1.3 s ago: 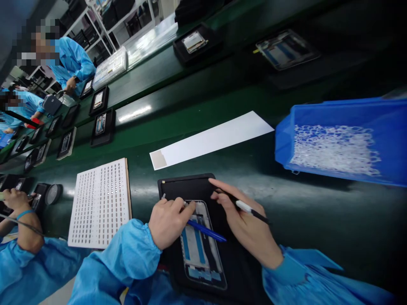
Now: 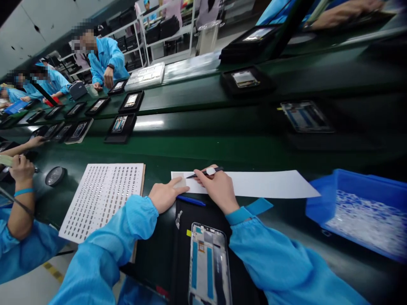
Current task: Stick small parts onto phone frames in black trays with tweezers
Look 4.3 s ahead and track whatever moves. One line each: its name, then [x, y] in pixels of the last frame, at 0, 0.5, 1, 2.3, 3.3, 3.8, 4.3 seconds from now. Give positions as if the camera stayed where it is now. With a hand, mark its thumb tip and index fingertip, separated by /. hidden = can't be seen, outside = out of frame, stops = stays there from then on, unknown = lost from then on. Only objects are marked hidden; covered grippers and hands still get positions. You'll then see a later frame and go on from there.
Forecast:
black tweezers with white band: [206, 173] [219, 173] [267, 247] [259, 244] [248, 257] [292, 264] [292, 228]
blue plastic pry stick: [188, 200] [188, 200] [213, 216] [219, 222] [218, 222] [168, 260] hidden
black tray with phone frame: [209, 263] [209, 263] [209, 263] [209, 263] [209, 263] [207, 271] hidden
left hand: [174, 193]/[188, 188] [172, 193]/[188, 188] [212, 219]/[208, 219] [213, 227]/[208, 223] [214, 228]/[208, 221] [175, 270]/[170, 234] unknown
right hand: [194, 171]/[201, 174] [203, 167]/[209, 174] [240, 232]/[242, 247] [236, 232]/[236, 243] [230, 242]/[231, 248] [269, 242]/[254, 233] [282, 212]/[273, 193]

